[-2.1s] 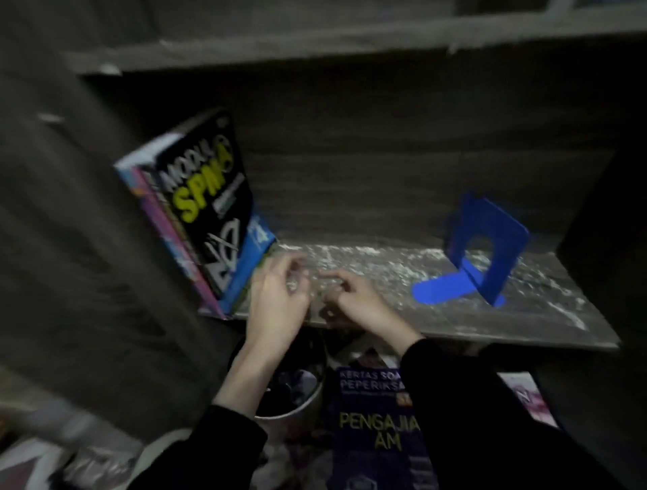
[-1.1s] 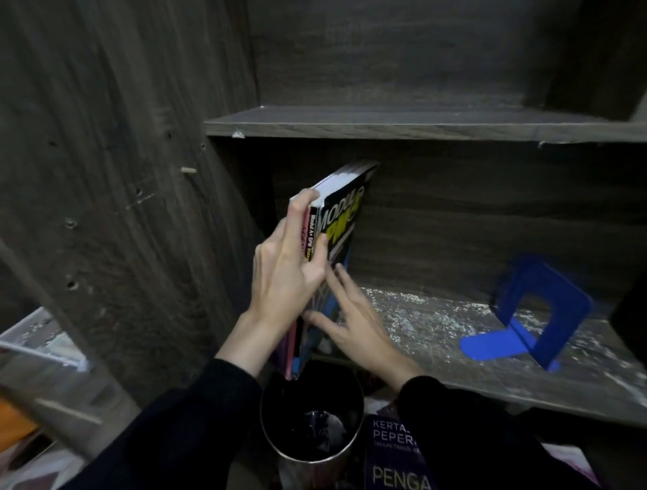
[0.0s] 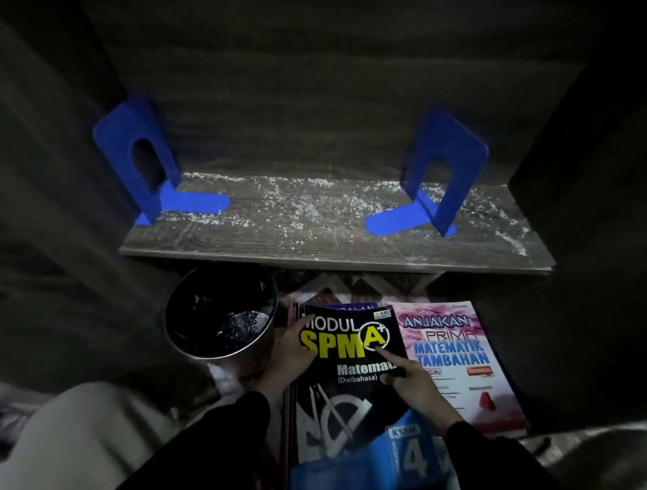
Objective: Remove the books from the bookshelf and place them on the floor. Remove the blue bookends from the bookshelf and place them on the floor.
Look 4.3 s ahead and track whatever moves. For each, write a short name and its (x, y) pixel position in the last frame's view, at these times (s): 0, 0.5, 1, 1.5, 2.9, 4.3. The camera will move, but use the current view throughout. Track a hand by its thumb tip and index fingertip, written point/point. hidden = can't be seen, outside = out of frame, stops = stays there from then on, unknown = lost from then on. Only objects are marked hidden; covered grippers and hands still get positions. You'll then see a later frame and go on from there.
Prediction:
stack of books with black Modul SPM cover: (359, 399) (346, 374) (328, 368) stops
blue metal bookend: (437, 182) (437, 182) (437, 182) (441, 181) (393, 166) (219, 418)
left hand: (313, 352)/(317, 316) (305, 334)/(307, 302) (331, 301)/(334, 292) (347, 270)/(357, 249) (376, 171)/(361, 93) (188, 413)/(190, 410)
right hand: (381, 377)/(373, 344) (372, 354)/(368, 327) (381, 335)/(378, 326) (456, 169)/(490, 121) (432, 134)/(434, 112) (270, 414)/(299, 382)

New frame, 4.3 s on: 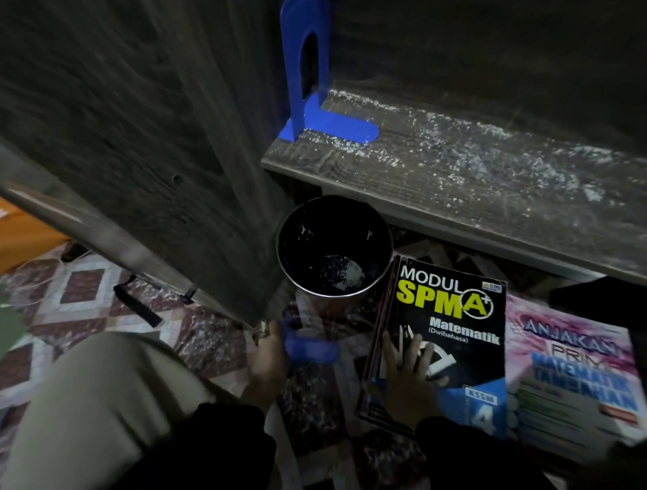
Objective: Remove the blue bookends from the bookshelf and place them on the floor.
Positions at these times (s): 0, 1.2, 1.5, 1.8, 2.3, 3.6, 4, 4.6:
blue metal bookend: (311, 81) (320, 72) (314, 74) (349, 47) (390, 51) (329, 339) (320, 355) (314, 364)
left hand: (284, 334)/(285, 332) (315, 35)/outside (296, 45)/(291, 0) (320, 20)/outside (359, 66)/outside (316, 305)/(332, 286) (299, 324)/(315, 298) (302, 324)/(318, 302)
right hand: (362, 366)/(389, 344) (380, 215)/(428, 143) (385, 215)/(424, 142) (384, 214)/(424, 143) (384, 213)/(424, 144) (366, 320)/(344, 281) (334, 350)/(322, 312) (337, 365)/(331, 334)

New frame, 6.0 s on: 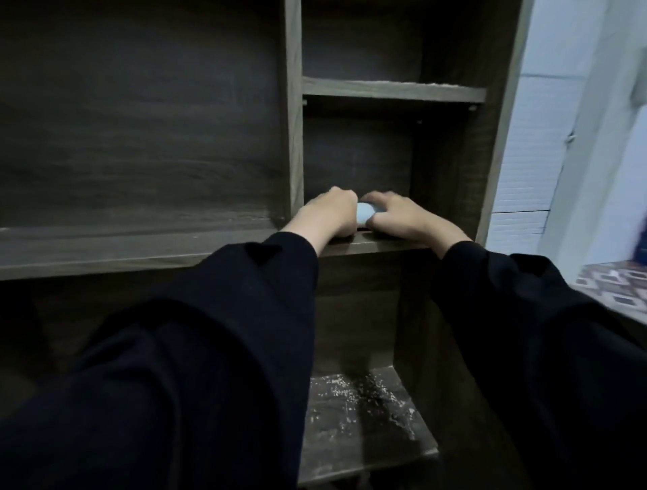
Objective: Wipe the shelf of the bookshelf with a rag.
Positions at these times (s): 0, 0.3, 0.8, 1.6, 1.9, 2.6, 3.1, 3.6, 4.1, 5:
light blue rag: (366, 214) (370, 202) (177, 436) (141, 475) (158, 452) (192, 411) (198, 430) (169, 427) (92, 463) (78, 424)
left hand: (347, 220)/(345, 208) (350, 205)/(347, 195) (149, 450)/(162, 425) outside outside outside outside outside outside outside
right hand: (364, 224)/(357, 203) (381, 212)/(372, 183) (197, 460)/(192, 418) (147, 481)/(149, 458) (165, 458)/(169, 432) (203, 413)/(198, 381) (188, 445)/(198, 416) (149, 448)/(169, 411) (98, 470)/(90, 445) (70, 444)/(76, 415)

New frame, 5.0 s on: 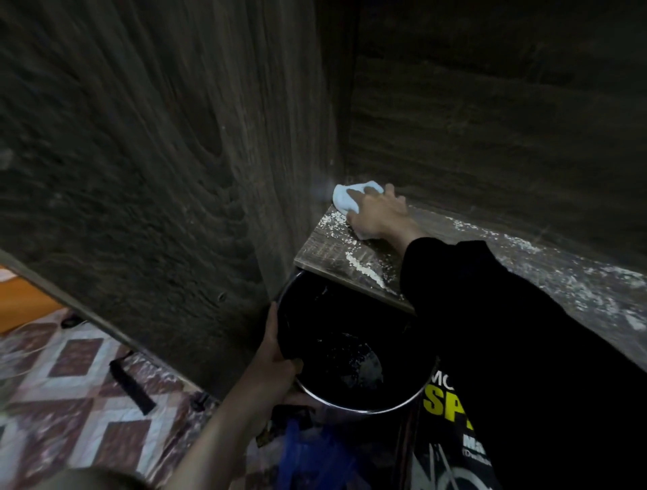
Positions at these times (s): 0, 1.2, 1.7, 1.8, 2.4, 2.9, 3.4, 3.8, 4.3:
light blue rag: (354, 197) (335, 270) (421, 243) (406, 250) (345, 230) (357, 211) (348, 207) (345, 202) (340, 207)
metal pot with black interior: (354, 349) (360, 344) (364, 343) (363, 345) (354, 341) stops
left hand: (306, 373)/(290, 299) (310, 360)/(282, 291) (315, 364)/(286, 295) (315, 363)/(286, 295) (310, 360)/(280, 291) (316, 358)/(280, 290) (308, 362)/(287, 289) stops
right hand: (349, 212)/(350, 188) (346, 285)/(319, 270) (422, 253)/(421, 227) (400, 267)/(405, 236) (348, 245)/(340, 218) (364, 222)/(352, 205) (367, 208)/(341, 201) (360, 210)/(337, 196) (344, 218)/(335, 191)

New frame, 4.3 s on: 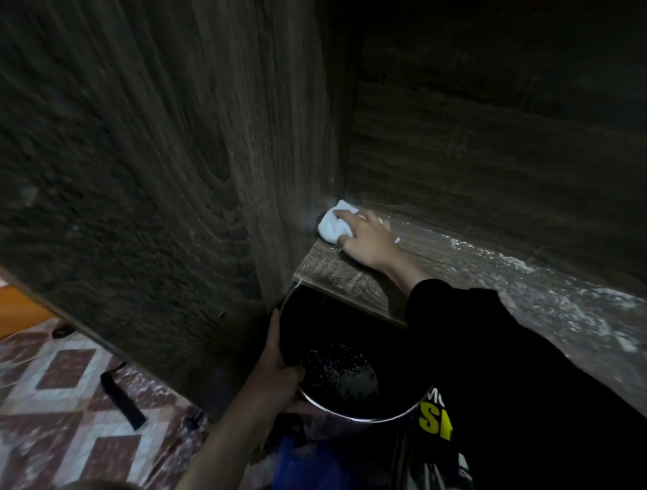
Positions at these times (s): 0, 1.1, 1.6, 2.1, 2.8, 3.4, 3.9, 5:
light blue rag: (339, 223) (385, 238) (362, 221) (326, 262) (337, 291) (646, 350) (442, 295) outside
metal pot with black interior: (354, 356) (357, 360) (352, 361) (350, 360) (354, 367) (381, 363) (371, 357) (387, 357)
left hand: (305, 380)/(290, 305) (310, 381)/(282, 309) (312, 377)/(279, 310) (311, 376)/(280, 307) (321, 373)/(284, 312) (337, 382)/(308, 314) (348, 374)/(315, 311) (352, 370)/(328, 306)
right hand: (343, 234)/(334, 208) (390, 249)/(384, 226) (365, 233)/(361, 212) (325, 282)/(308, 258) (344, 312)/(320, 292) (605, 348)/(635, 330) (410, 308)/(428, 277) (638, 325)/outside

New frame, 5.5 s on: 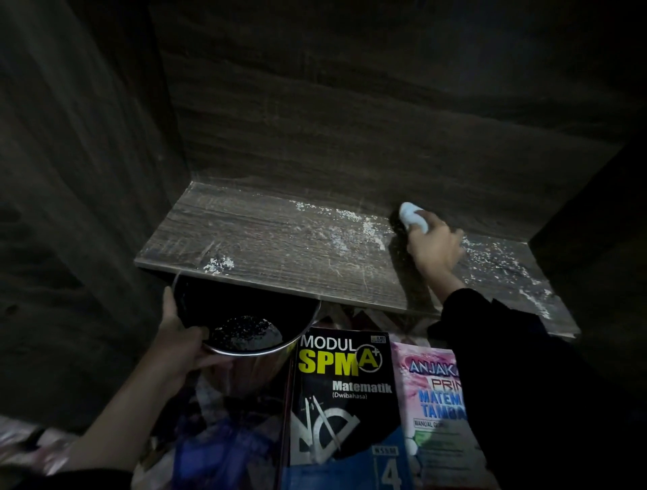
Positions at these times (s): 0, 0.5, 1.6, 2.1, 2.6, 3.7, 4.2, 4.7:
light blue rag: (412, 217) (354, 216) (313, 200) (280, 200) (229, 215) (220, 239) (274, 207) (217, 196)
metal pot with black interior: (248, 318) (246, 318) (249, 317) (247, 316) (243, 319) (225, 319) (223, 313) (216, 317)
left hand: (210, 339)/(179, 283) (213, 335)/(178, 282) (209, 334)/(172, 283) (211, 335)/(170, 282) (207, 336)/(171, 281) (192, 336)/(149, 289) (183, 337)/(134, 293) (183, 336)/(142, 290)
right hand: (419, 225)/(420, 211) (328, 219)/(340, 209) (321, 199)/(321, 193) (281, 194)/(273, 185) (234, 227)/(223, 211) (212, 260)/(208, 236) (274, 217)/(273, 200) (203, 205)/(213, 184)

